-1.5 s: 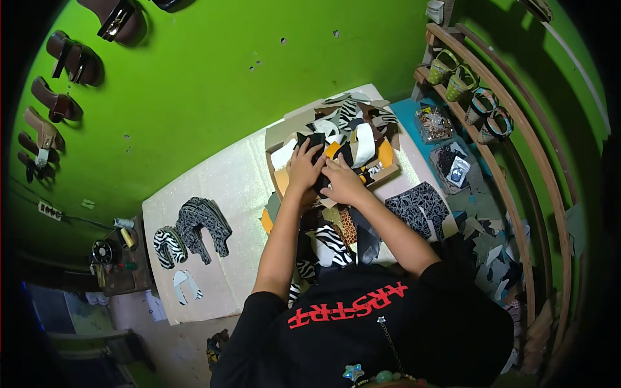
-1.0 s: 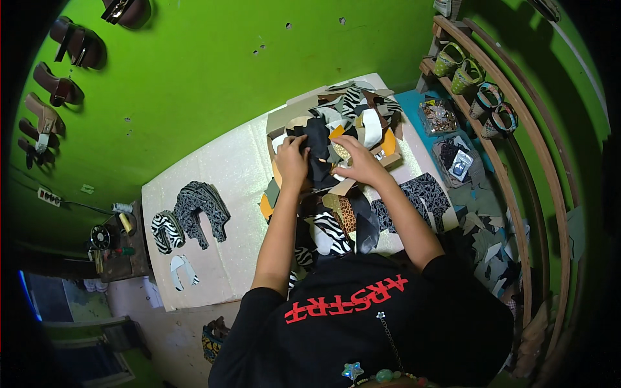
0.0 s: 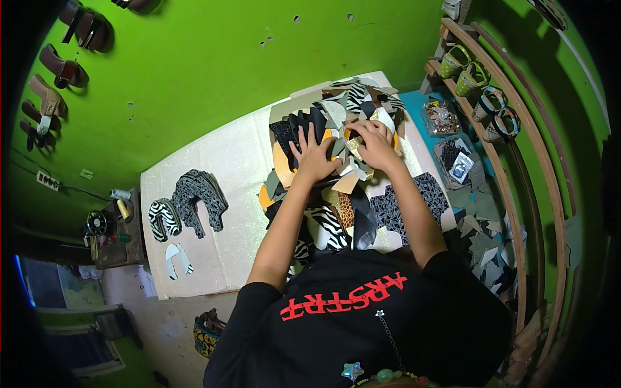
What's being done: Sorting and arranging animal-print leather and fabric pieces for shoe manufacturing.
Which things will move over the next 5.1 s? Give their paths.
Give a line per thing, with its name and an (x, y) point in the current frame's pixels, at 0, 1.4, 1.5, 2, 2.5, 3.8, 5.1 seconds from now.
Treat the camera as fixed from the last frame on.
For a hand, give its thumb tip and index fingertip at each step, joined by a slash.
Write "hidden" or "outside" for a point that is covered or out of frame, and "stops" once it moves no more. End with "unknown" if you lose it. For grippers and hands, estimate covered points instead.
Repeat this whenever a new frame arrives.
bunch of olive green leather pieces: hidden hidden hidden (294, 128) (268, 137) (272, 208) (327, 178)
left hand: (341, 163)/(333, 141) (343, 151)/(338, 146) (330, 143)/(326, 144) (281, 138)/(284, 135) (253, 150)/(252, 144) (264, 217)/(255, 219) (264, 216)/(258, 213)
right hand: (363, 147)/(351, 129) (370, 141)/(374, 137) (377, 138)/(381, 136) (375, 136)/(380, 137) (376, 131)/(381, 131) (278, 233)/(270, 200) (344, 166)/(337, 162)

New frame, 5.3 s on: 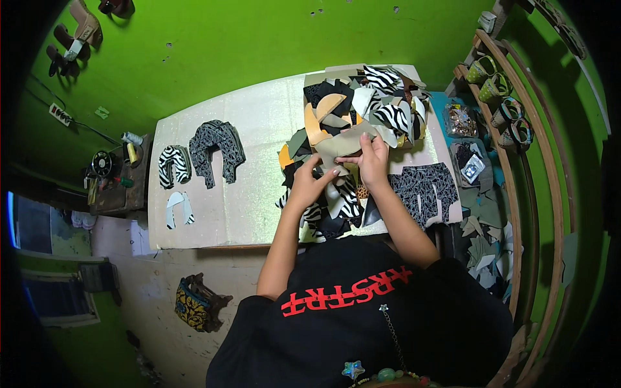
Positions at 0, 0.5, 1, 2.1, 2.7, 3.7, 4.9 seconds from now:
olive green U-shaped leather piece: hidden hidden (379, 131) (388, 50) (344, 142) (209, 212) (181, 208)
bunch of olive green leather pieces: (344, 146) (361, 149) (330, 156) hidden hidden hidden hidden
left hand: (335, 171)/(328, 161) (317, 172)/(311, 172) (335, 160)/(326, 149) (333, 122)/(332, 113) (323, 164)/(324, 153) (206, 217)/(204, 206) (184, 223)/(183, 220)
right hand: (366, 132)/(355, 127) (443, 112)/(436, 107) (385, 130)/(394, 125) (402, 73)/(398, 69) (336, 133)/(328, 120) (226, 207)/(231, 202) (200, 205)/(204, 199)

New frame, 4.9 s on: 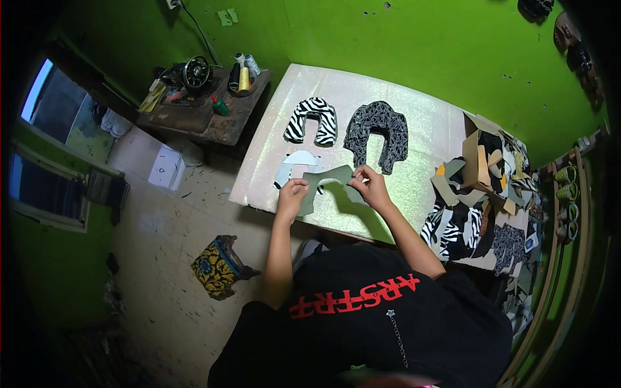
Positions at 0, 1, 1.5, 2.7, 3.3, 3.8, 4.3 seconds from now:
olive green U-shaped leather piece: (330, 176) (307, 163) (313, 163) (304, 163) stops
olive green U-shaped leather piece: hidden hidden hidden (452, 169) (452, 168) (432, 176) (390, 183)
left hand: (307, 190)/(305, 185) (290, 182)/(291, 163) (305, 185)/(298, 162) (416, 199)/(421, 181) (422, 223)/(430, 211) (427, 186)/(434, 166) (394, 175)/(390, 171)
right hand: (350, 182)/(358, 178) (317, 186)/(323, 167) (319, 190)/(323, 169) (429, 202)/(433, 201) (441, 178)/(446, 181) (433, 183)/(434, 178) (388, 189)/(391, 183)

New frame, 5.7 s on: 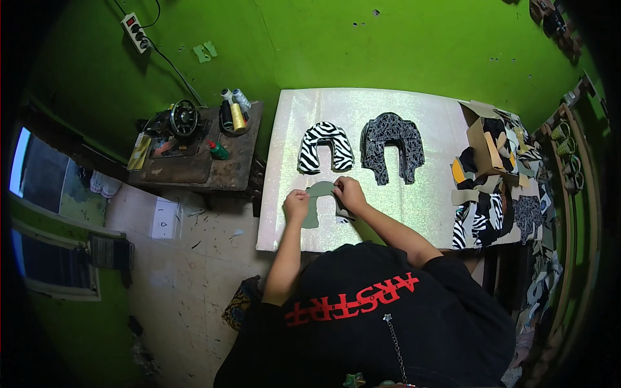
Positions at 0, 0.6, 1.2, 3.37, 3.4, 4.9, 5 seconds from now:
olive green U-shaped leather piece: hidden hidden hidden (377, 180) (370, 181) (326, 188) (325, 187)
left hand: (308, 196)/(303, 195) (318, 198)/(316, 192) (338, 214)/(331, 193) (349, 191)/(344, 186) (339, 193)/(335, 187) (326, 211)/(320, 197) (335, 213)/(330, 199)
right hand: (335, 190)/(337, 185) (343, 196)/(346, 196) (347, 242)/(342, 230) (394, 184)/(392, 180) (386, 186)/(383, 182) (344, 210)/(340, 194) (343, 210)/(339, 194)

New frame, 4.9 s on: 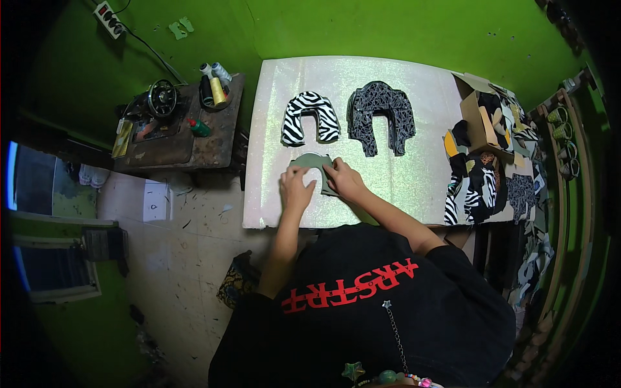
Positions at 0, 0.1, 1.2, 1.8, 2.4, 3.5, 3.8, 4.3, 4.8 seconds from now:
olive green U-shaped leather piece: hidden hidden hidden (444, 145) (438, 144) (313, 161) stops
orange and black leather piece: (450, 145) (450, 145) (446, 144) (457, 132) stops
left hand: (312, 184)/(305, 171) (321, 186)/(315, 172) (432, 173)/(431, 158) (438, 159)/(431, 152) (433, 150)/(428, 149) (298, 166)/(295, 165) (294, 167)/(291, 166) (294, 166)/(292, 163) (353, 155)/(351, 151)
right hand: (331, 183)/(326, 167) (330, 183)/(325, 166) (442, 158)/(451, 152) (452, 143)/(457, 139) (449, 169)/(450, 164) (326, 162)/(329, 160) (324, 162)/(328, 162) (324, 163)/(330, 159) (378, 165)/(377, 161)

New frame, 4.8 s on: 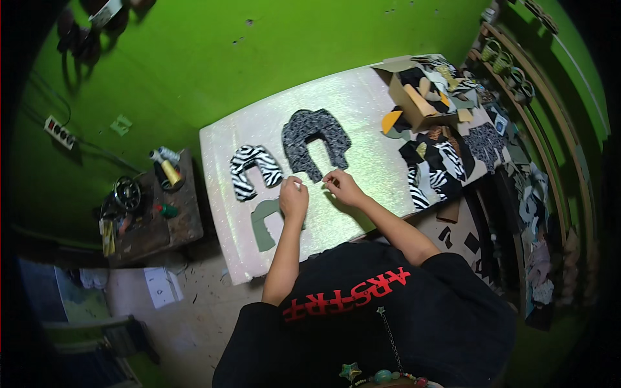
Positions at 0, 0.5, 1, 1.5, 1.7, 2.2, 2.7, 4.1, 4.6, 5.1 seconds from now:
olive green U-shaped leather piece: (461, 104) (461, 104) (457, 103) (453, 101) (461, 88) (438, 100) (418, 112) (268, 205) stops
left hand: (301, 187)/(299, 184) (386, 163)/(380, 163) (412, 140)/(408, 136) (431, 146)/(430, 128) (433, 140)/(431, 124) (428, 108)/(429, 107) (413, 114)/(414, 114) (261, 233)/(251, 225) (260, 232)/(253, 224) (284, 225)/(274, 214)
right hand: (328, 186)/(327, 183) (426, 148)/(425, 146) (468, 110)/(465, 103) (463, 107)/(461, 104) (466, 91)/(465, 88) (440, 117)/(437, 113) (442, 127)/(447, 107) (291, 211)/(289, 203) (293, 220)/(289, 207) (293, 220)/(290, 205)

